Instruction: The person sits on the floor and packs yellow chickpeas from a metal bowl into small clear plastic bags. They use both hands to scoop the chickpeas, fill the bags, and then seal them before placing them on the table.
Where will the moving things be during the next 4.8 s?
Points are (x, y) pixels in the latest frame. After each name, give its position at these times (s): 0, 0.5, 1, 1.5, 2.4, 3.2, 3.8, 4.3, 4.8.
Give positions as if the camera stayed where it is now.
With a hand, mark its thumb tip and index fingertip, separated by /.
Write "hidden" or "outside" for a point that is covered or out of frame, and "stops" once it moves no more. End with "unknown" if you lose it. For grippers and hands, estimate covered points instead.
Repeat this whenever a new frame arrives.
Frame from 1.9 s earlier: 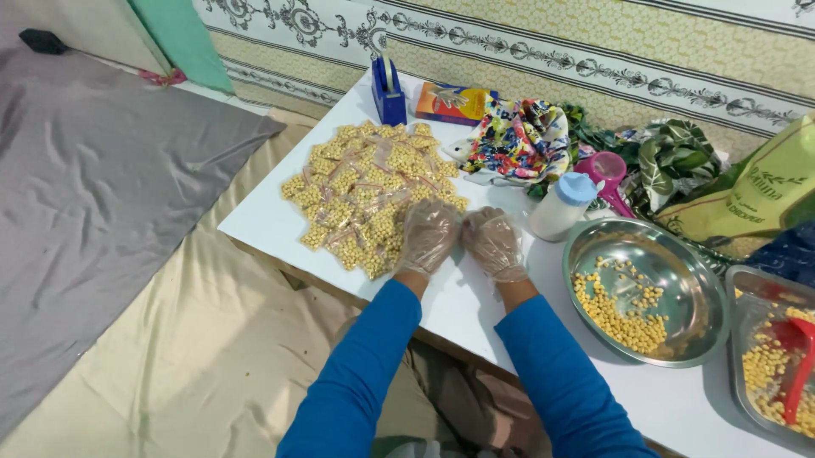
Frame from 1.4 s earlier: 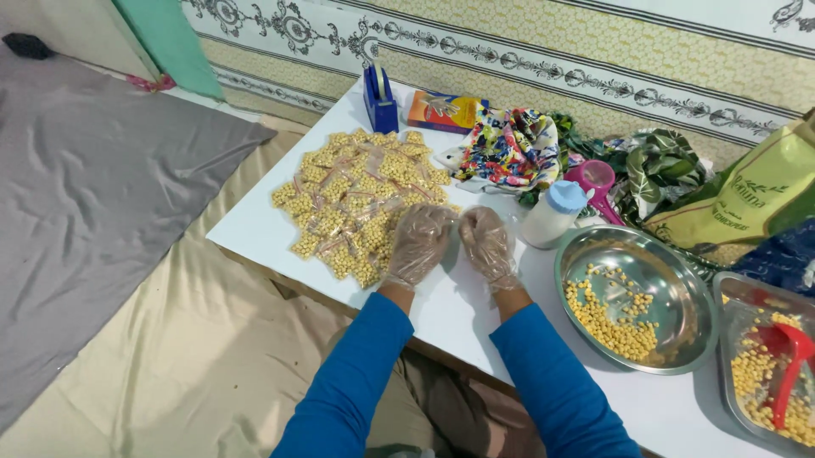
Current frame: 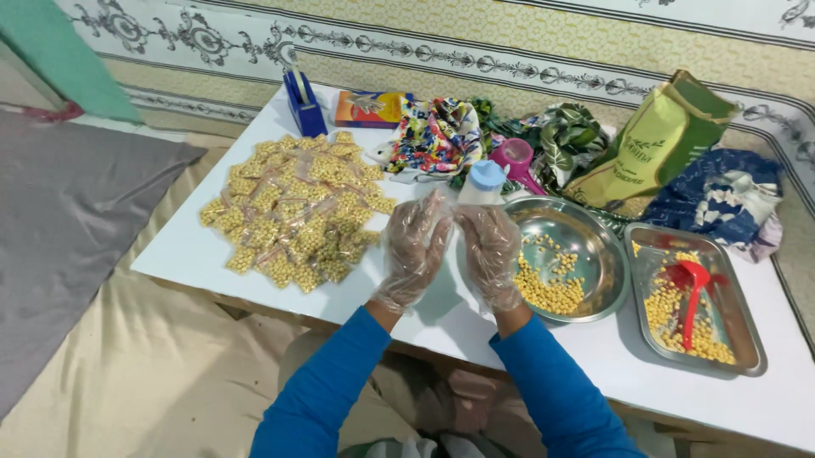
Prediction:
small clear zip bag: (451, 214) (574, 202) (565, 205) (556, 209) (565, 217) (570, 222) (563, 220) (564, 232) (565, 234)
left hand: (446, 218)/(437, 192) (571, 222)/(573, 172) (558, 225)/(566, 178) (552, 231)/(551, 190) (563, 227)/(574, 194) (573, 233)/(571, 196) (553, 220)/(557, 203) (568, 253)/(573, 217) (571, 250)/(566, 233)
right hand: (458, 212)/(459, 215) (579, 197)/(577, 192) (566, 224)/(556, 204) (556, 209)/(553, 206) (554, 210)/(544, 213) (572, 213)/(568, 215) (575, 227)/(575, 227) (554, 230)/(560, 244) (560, 229)/(560, 240)

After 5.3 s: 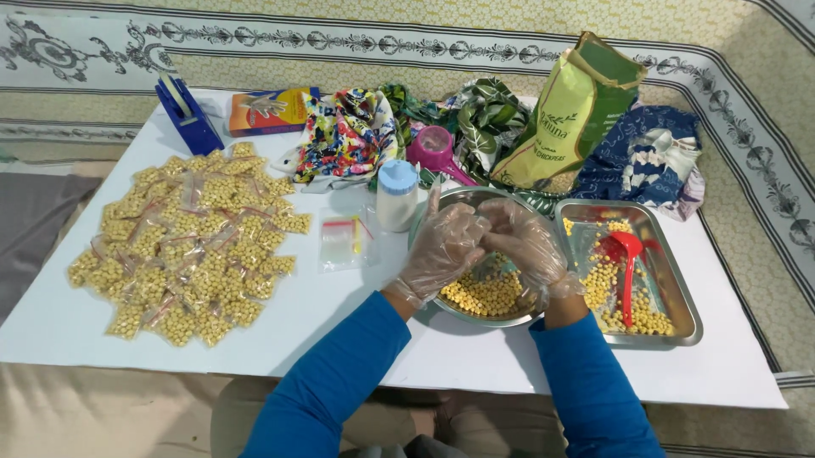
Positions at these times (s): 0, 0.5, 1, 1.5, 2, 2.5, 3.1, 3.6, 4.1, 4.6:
small clear zip bag: (481, 232) (462, 222) (465, 221) (475, 229) (479, 231) (482, 232) (479, 231) (477, 230) (483, 232) (470, 229)
left hand: (484, 249)/(482, 226) (490, 225)/(474, 196) (492, 217)/(476, 175) (499, 237)/(494, 203) (502, 245)/(493, 204) (510, 245)/(497, 199) (518, 241)/(499, 219) (496, 250)/(498, 195) (496, 240)/(488, 198) (496, 240)/(489, 203)
right hand: (465, 237)/(471, 209) (487, 216)/(489, 203) (457, 305)/(454, 282) (502, 316)/(501, 258) (506, 272)/(504, 271) (497, 228)/(487, 226) (493, 222)/(477, 214) (478, 229)/(482, 210) (509, 223)/(496, 208) (475, 221)/(477, 210)

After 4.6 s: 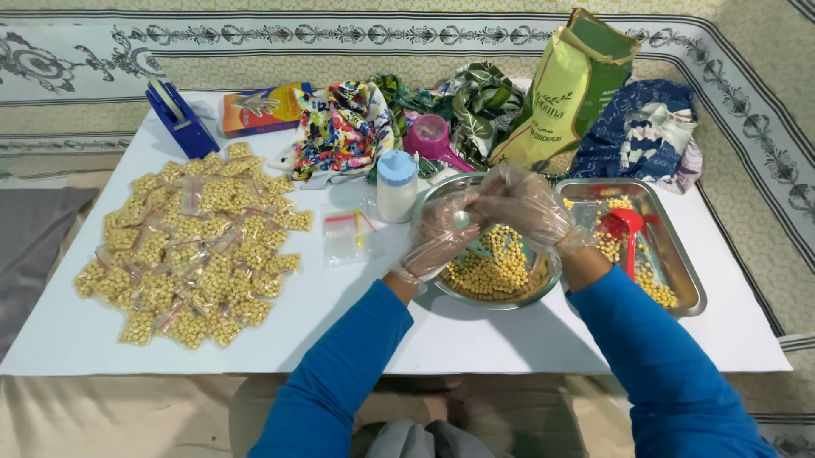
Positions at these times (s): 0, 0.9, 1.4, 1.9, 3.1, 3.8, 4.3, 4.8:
small clear zip bag: (465, 215) (464, 204) (471, 210) (470, 214) (479, 219) (486, 206) (482, 206) (479, 209)
left hand: (491, 225)/(482, 188) (491, 201)/(477, 176) (479, 202)/(481, 194) (516, 219)/(503, 191) (485, 215)/(483, 191) (478, 205)/(474, 176) (496, 218)/(490, 205) (494, 210)/(487, 189)
right hand: (468, 207)/(470, 195) (481, 278)/(480, 262) (507, 227)/(498, 223) (487, 201)/(477, 195) (477, 224)/(475, 214) (504, 202)/(500, 194) (485, 196)/(487, 190) (494, 199)/(497, 189)

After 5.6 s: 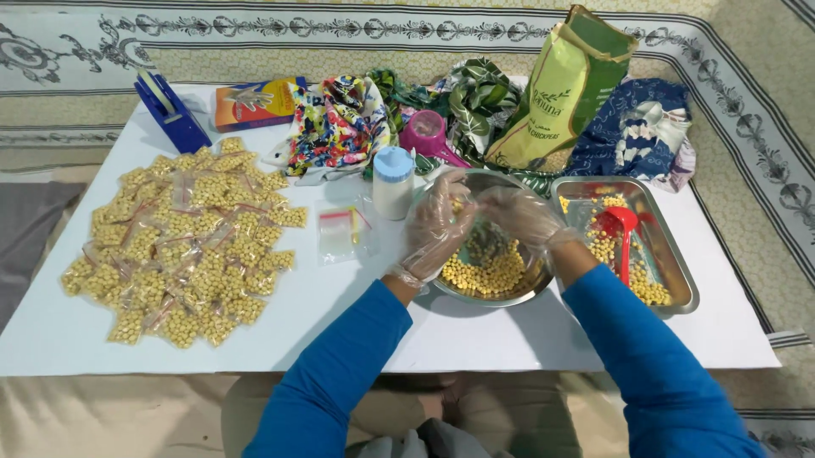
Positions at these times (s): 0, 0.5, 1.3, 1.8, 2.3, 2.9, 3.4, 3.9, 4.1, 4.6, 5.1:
left hand: (472, 205)/(466, 176) (479, 211)/(482, 183) (479, 214)/(478, 181) (486, 204)/(472, 185) (476, 209)/(467, 200) (491, 242)/(491, 184) (490, 209)/(489, 197) (504, 217)/(478, 166) (485, 194)/(477, 187) (498, 211)/(490, 200) (488, 218)/(485, 213)
right hand: (476, 211)/(478, 201) (476, 274)/(478, 258) (489, 252)/(489, 249) (471, 204)/(470, 195) (470, 199)/(458, 184) (482, 188)/(475, 178) (488, 201)/(485, 193) (476, 200)/(471, 189) (487, 178)/(484, 173) (490, 262)/(504, 254) (510, 209)/(503, 201)

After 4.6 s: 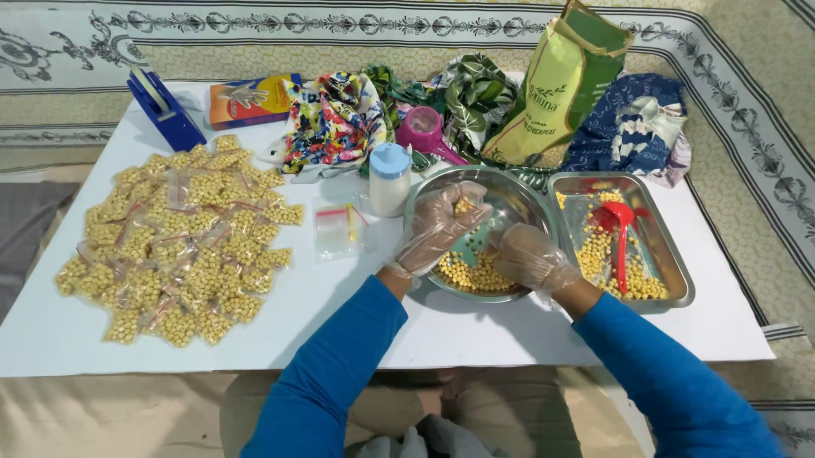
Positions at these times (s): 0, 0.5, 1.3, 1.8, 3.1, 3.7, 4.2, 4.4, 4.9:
small clear zip bag: (465, 204) (464, 209) (471, 207) (477, 210) (394, 267) (253, 336) (202, 321) (195, 256) hidden
left hand: (493, 206)/(484, 196) (483, 213)/(480, 208) (501, 222)/(487, 178) (488, 201)/(484, 190) (392, 251)/(391, 249) (242, 324)/(251, 322) (172, 323)/(177, 320) (119, 305)/(118, 303) (174, 267)/(138, 246)
right hand: (486, 257)/(500, 250) (504, 204)/(497, 196) (470, 217)/(473, 205) (492, 202)/(485, 189) (391, 252)/(385, 228) (257, 312)/(261, 306) (203, 297)/(207, 295) (200, 231)/(213, 229) (146, 233)/(158, 229)

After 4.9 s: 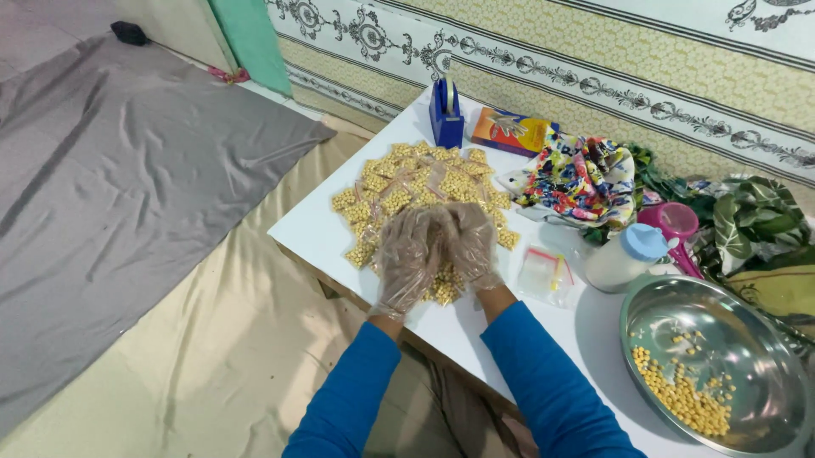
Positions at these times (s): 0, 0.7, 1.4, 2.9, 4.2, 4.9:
stack of empty clear zip bags: (542, 274) (542, 274) hidden (562, 276) (571, 281) (589, 290)
left hand: (439, 245)/(429, 218) (444, 242)/(439, 218) (561, 276)/(559, 252) (556, 250)/(553, 256) (570, 253)/(572, 239) (628, 282)/(626, 290)
right hand: (436, 212)/(441, 212) (454, 230)/(461, 217) (539, 283)/(555, 260) (554, 277)/(569, 275) (583, 273)/(583, 262) (638, 301)/(641, 289)

